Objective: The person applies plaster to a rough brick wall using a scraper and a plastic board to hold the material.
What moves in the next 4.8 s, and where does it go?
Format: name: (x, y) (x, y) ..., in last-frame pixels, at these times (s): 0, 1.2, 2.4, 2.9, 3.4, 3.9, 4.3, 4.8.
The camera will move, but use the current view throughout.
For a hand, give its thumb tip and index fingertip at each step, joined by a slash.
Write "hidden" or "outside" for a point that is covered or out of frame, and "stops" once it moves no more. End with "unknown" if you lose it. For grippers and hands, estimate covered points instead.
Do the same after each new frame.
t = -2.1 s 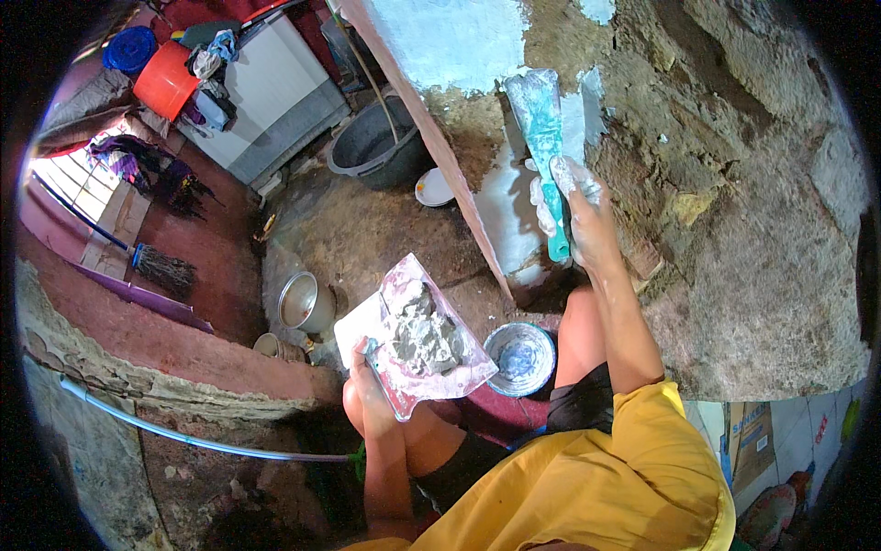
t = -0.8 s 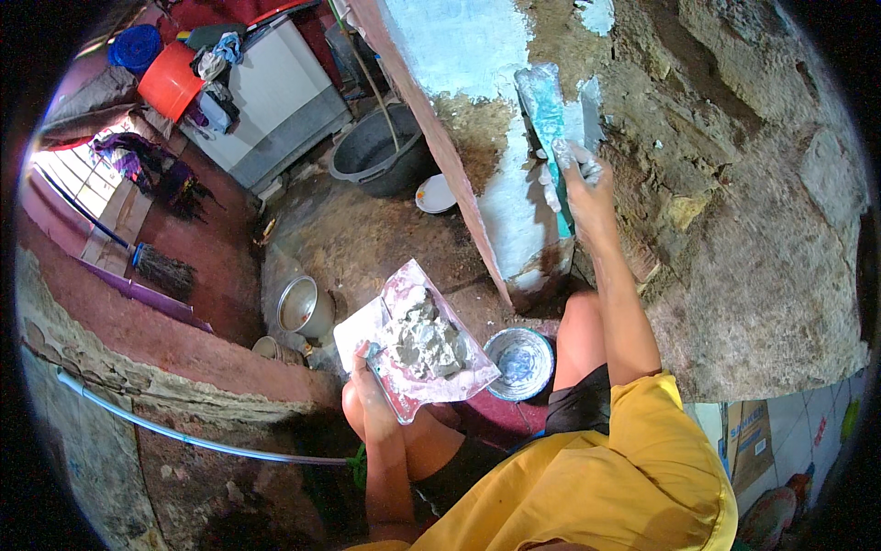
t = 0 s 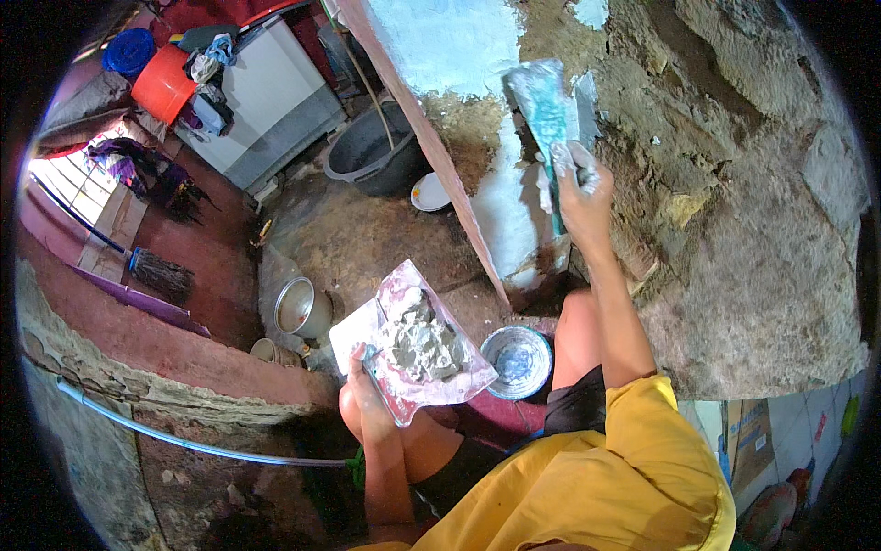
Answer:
teal putty scraper: (549, 131) (538, 124) (530, 124) (517, 140) (465, 312) (507, 338) (570, 173) (525, 123)
pink-white plastic board with plaster: (413, 342) (413, 344) (411, 343) (410, 344) (413, 347) (402, 354) stops
left hand: (357, 353)/(370, 342) (357, 355)/(373, 348) (356, 356)/(372, 350) (352, 360)/(370, 352) (356, 359)/(366, 345) (341, 365)/(354, 347) (341, 368)/(356, 352) (347, 360)/(360, 349)
right hand: (550, 160)/(544, 151) (554, 154)/(549, 148) (542, 148)/(553, 104) (526, 182)/(529, 137) (494, 331)/(468, 296) (532, 349)/(513, 331) (582, 211)/(582, 171) (534, 166)/(538, 126)

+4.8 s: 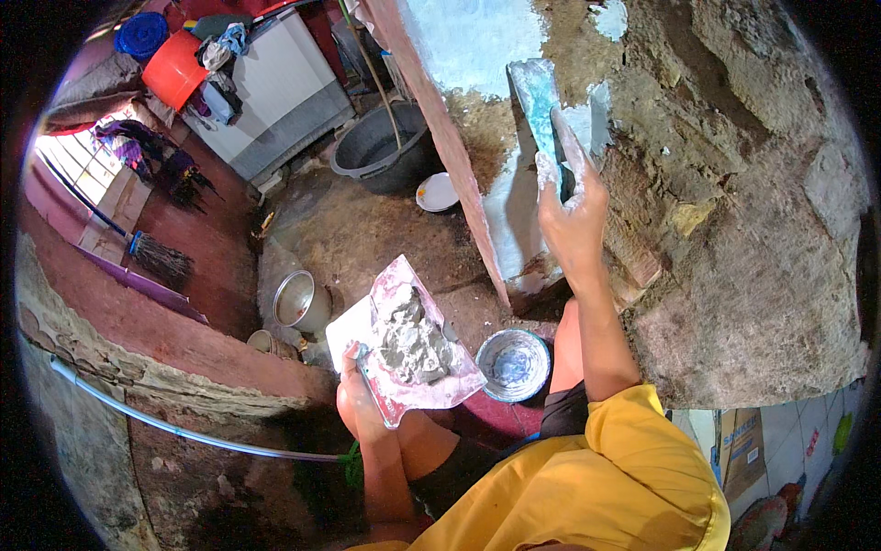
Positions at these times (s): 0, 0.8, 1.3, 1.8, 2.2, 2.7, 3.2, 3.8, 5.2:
teal putty scraper: (544, 127) (532, 135) (539, 134) (543, 135) (537, 129) (538, 125) (526, 120) (516, 123) (522, 142)
right hand: (550, 169)/(556, 130) (535, 181)/(541, 144) (542, 178)/(550, 141) (548, 177)/(555, 137) (539, 174)/(548, 135) (541, 169)/(552, 127) (529, 168)/(537, 124) (525, 174)/(527, 130) (530, 184)/(533, 142)

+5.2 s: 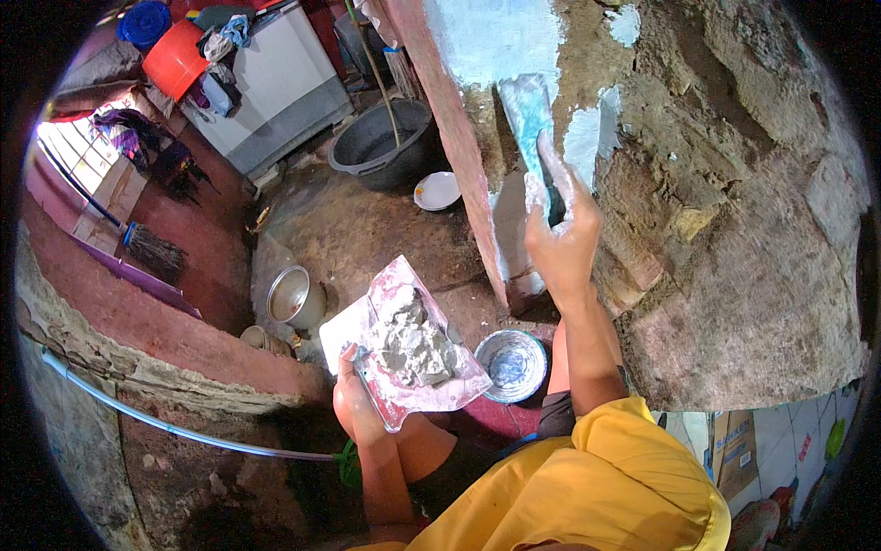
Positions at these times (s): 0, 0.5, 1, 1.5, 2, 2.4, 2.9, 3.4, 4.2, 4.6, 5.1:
teal putty scraper: (533, 142) (528, 143) (523, 142) (522, 125) (511, 127) (508, 119) (507, 120) (518, 119) (529, 143) (503, 118) (506, 97)
right hand: (539, 184)/(543, 142) (534, 181)/(538, 140) (531, 183)/(531, 144) (525, 169)/(530, 131) (511, 173)/(516, 133) (517, 170)/(518, 129) (511, 167)/(515, 129) (524, 169)/(526, 126) (530, 182)/(536, 147) (510, 168)/(510, 129) (518, 151)/(516, 105)

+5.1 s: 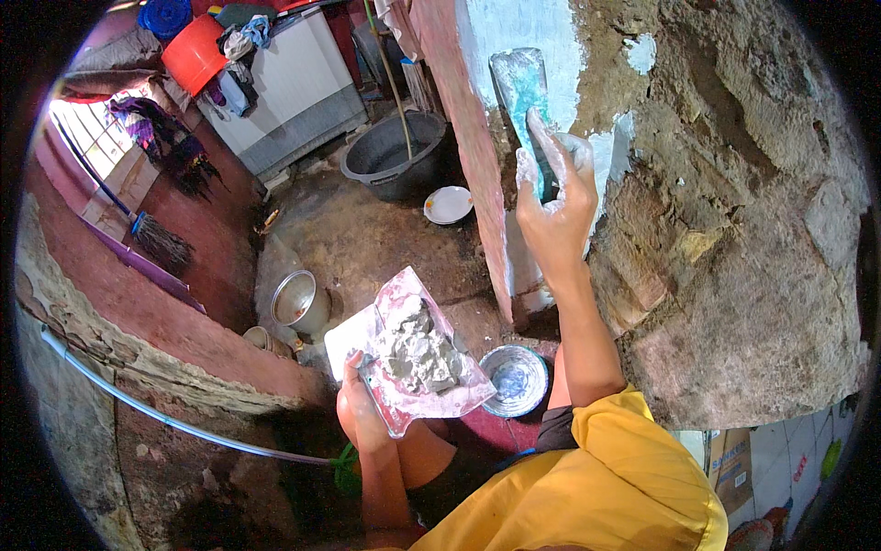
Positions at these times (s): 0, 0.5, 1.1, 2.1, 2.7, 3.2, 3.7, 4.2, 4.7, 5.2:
teal putty scraper: (527, 118) (515, 296) (496, 356) (518, 363) (567, 243) (520, 150) (515, 147) (536, 136) (528, 161) (514, 175)
right hand: (536, 170)/(537, 127) (523, 320)/(511, 287) (532, 362)/(507, 352) (541, 374)/(521, 336) (569, 265)/(559, 250) (528, 154)/(507, 171) (520, 154)/(503, 168) (541, 131)/(520, 155) (538, 160)/(519, 179) (523, 176)/(518, 180)

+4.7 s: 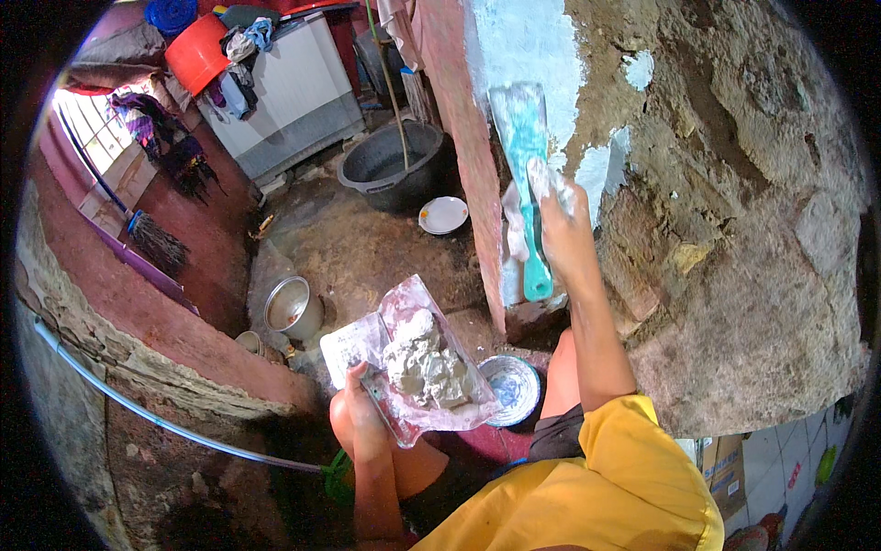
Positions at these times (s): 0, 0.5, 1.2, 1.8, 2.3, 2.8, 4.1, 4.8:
teal putty scraper: (527, 175) (512, 188) (539, 201) (542, 190) (543, 195) (543, 173) (574, 141) (552, 202)
right hand: (537, 174)/(517, 192) (521, 189)/(516, 193) (543, 203)/(539, 202) (551, 198)/(543, 199) (553, 193)/(546, 198) (542, 173)/(544, 172) (579, 135)/(569, 152) (561, 203)/(549, 215)

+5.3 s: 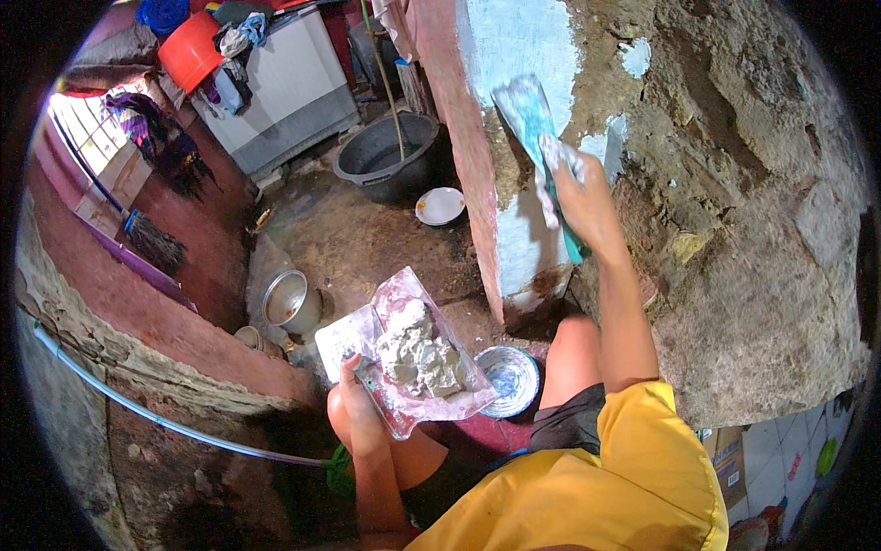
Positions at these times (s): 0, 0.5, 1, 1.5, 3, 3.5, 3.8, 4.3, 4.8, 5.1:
teal putty scraper: (540, 154) (544, 164) (551, 168) (537, 152) (482, 320) (468, 338) (505, 350) (569, 334) (525, 378) (517, 371)
pink-white plastic board with plaster: (407, 354) (408, 351) (409, 353) (407, 352) (417, 357) (398, 363) (384, 358) (401, 334) stops
left hand: (352, 361)/(365, 360) (346, 360)/(366, 362) (348, 358)/(370, 364) (347, 360)/(371, 364) (363, 363)/(367, 340) (345, 367)/(354, 343) (342, 365)/(347, 342) (374, 370)/(353, 346) (364, 358)/(373, 342) (358, 358)/(368, 347)
right hand: (546, 150)/(538, 175) (548, 166)/(539, 179) (554, 167)/(542, 181) (541, 156)/(534, 179) (486, 308)/(492, 318) (475, 332)/(483, 331) (518, 345)/(520, 336) (591, 358)/(577, 325) (559, 401)/(539, 368) (549, 400)/(531, 371)

